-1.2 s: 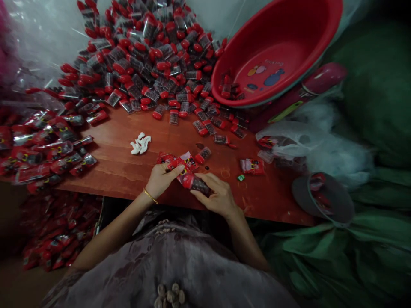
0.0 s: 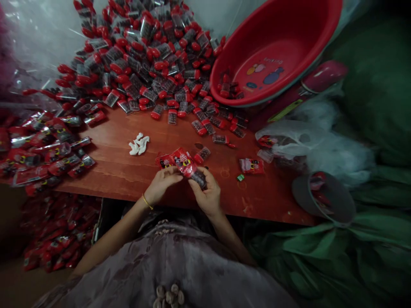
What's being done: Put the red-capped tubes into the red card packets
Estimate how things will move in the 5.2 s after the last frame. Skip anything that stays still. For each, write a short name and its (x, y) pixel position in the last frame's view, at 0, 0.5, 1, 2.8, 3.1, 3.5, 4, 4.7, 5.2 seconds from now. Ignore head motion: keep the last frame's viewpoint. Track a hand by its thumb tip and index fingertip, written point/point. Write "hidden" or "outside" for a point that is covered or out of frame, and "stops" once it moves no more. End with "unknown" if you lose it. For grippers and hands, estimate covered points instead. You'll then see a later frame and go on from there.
red card packet: (183, 162) (180, 169) (181, 169) (175, 156) (188, 153) (178, 152) (190, 155) (179, 156) (166, 167)
red-capped tube: (195, 175) (191, 181) (192, 189) (188, 168) (193, 171) (188, 169) (194, 173) (185, 167) (170, 172)
left hand: (186, 176)/(186, 173) (181, 160)/(178, 165) (183, 163)/(182, 167) (184, 162)/(186, 173) (195, 165)/(192, 172) (193, 160)/(193, 166) (199, 165)/(201, 172) (185, 160)/(187, 169) (169, 171)/(174, 184)
right hand: (192, 180)/(195, 168) (188, 186)/(190, 172) (196, 182)/(192, 194) (193, 172)/(188, 174) (201, 167)/(190, 175) (192, 174)/(186, 172) (201, 174)/(191, 172) (189, 177)/(185, 182) (167, 173)/(174, 182)

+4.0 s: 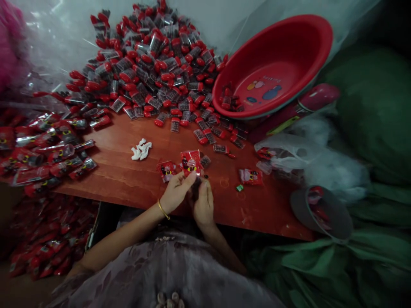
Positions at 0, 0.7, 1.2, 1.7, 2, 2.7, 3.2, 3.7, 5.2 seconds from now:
red card packet: (191, 163) (181, 163) (169, 174) (90, 149) (101, 150) stops
red-capped tube: (195, 181) (187, 175) (172, 179) (89, 152) (100, 151) stops
red-capped tube: (204, 162) (204, 162) (204, 162) (204, 162) (204, 162) (204, 162) (204, 162) (205, 164) (197, 187)
red card packet: hidden hidden hidden (186, 167) (187, 168) (189, 168) (187, 172) (189, 171) (184, 177)
left hand: (200, 175)/(202, 181) (187, 169)/(188, 177) (171, 178)/(174, 191) (72, 149)/(102, 148) (169, 177)/(170, 172) (188, 176)/(184, 182) (194, 180)/(191, 179) (181, 164)/(178, 166) (179, 174)/(176, 178)
right hand: (201, 183)/(191, 180) (189, 185)/(184, 190) (167, 180)/(174, 189) (192, 175)/(190, 169) (189, 175)/(188, 171) (192, 174)/(190, 164) (197, 171)/(192, 179) (214, 169)/(204, 154) (195, 192)/(194, 181)

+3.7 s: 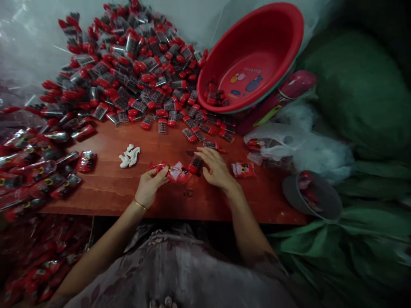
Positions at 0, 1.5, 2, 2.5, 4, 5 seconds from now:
red-capped tube: (195, 164) (188, 189) (185, 190) (179, 190) (176, 180) (186, 179)
red card packet: (178, 174) (175, 181) (169, 177) (166, 180) (164, 167) (175, 197)
left hand: (169, 168)/(167, 170) (168, 178)/(166, 183) (178, 184)/(177, 185) (173, 177)/(173, 183) (167, 171)/(176, 177) (169, 173)/(172, 173)
right hand: (204, 168)/(193, 154) (187, 195)/(185, 183) (183, 194)/(181, 184) (179, 192)/(176, 180) (181, 186)/(174, 194) (188, 185)/(183, 190)

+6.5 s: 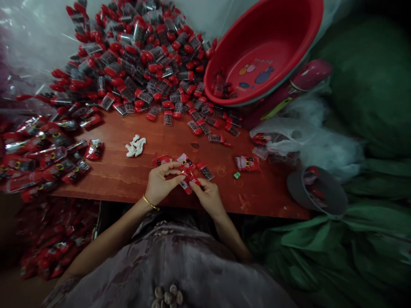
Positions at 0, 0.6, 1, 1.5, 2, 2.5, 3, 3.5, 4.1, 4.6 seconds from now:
red-capped tube: (205, 171) (205, 171) (205, 171) (205, 171) (205, 169) (206, 173) (196, 187) (192, 187) (189, 179) (181, 173)
red card packet: (188, 179) (183, 181) (179, 167) (177, 172) (175, 170) (176, 168) (180, 173) (175, 171) (174, 167) (171, 165)
left hand: (185, 177)/(181, 165) (182, 172)/(180, 169) (181, 163)/(181, 167) (179, 169)/(177, 169) (177, 167)/(174, 169) (178, 165)/(175, 168) (179, 167)/(177, 172) (178, 170)/(178, 174) (186, 175)/(182, 172) (179, 169)/(178, 173)
right hand: (191, 182)/(187, 185) (187, 178)/(191, 186) (185, 173)/(180, 173) (199, 173)/(197, 172) (198, 171)/(207, 164) (202, 177)/(205, 168) (192, 195)/(191, 179) (188, 194)/(187, 177) (183, 182)/(184, 167) (187, 176)/(185, 177)

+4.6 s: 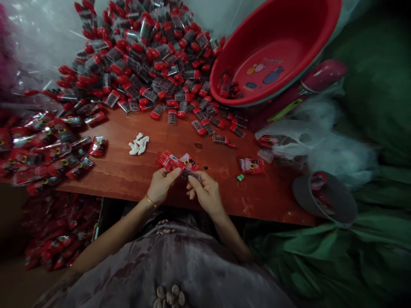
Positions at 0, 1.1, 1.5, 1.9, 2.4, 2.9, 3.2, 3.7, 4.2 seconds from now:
red-capped tube: (184, 173) (179, 169) (166, 167) (134, 158) (88, 152) stops
red card packet: (174, 164) (171, 161) (162, 163) (131, 155) (90, 151) stops
red card packet: (188, 162) (188, 162) (188, 162) (188, 162) (188, 162) (187, 163) (186, 157) (178, 152) (184, 143)
red-capped tube: (199, 127) (199, 127) (199, 127) (199, 127) (200, 141) (203, 149) stops
left hand: (181, 169)/(180, 172) (180, 166)/(182, 171) (172, 166)/(179, 170) (138, 155)/(143, 157) (92, 154)/(109, 148) (177, 171)/(177, 168) (185, 158)/(186, 158) (179, 142)/(169, 152) (172, 132)/(172, 126)
right hand: (189, 176)/(188, 177) (179, 178)/(176, 182) (170, 173)/(175, 180) (164, 159)/(166, 166) (198, 149)/(199, 140) (190, 168)/(186, 160) (188, 162)/(184, 155) (180, 144)/(180, 150) (192, 138)/(193, 152)

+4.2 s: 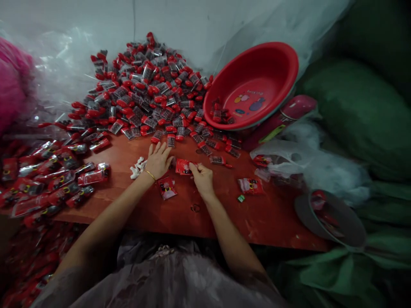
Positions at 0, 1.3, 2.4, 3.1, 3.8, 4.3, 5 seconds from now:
red card packet: (184, 167) (179, 176) (183, 184) (176, 190) (177, 194) (171, 187) (160, 179)
red-capped tube: (202, 171) (202, 171) (205, 175) (207, 187) (191, 201) (184, 193) (171, 192)
right hand: (191, 162)/(193, 175) (182, 171)/(179, 171) (210, 173)/(197, 170) (208, 191)/(205, 186) (194, 199)/(190, 196) (185, 195)/(182, 193) (175, 190)/(171, 196)

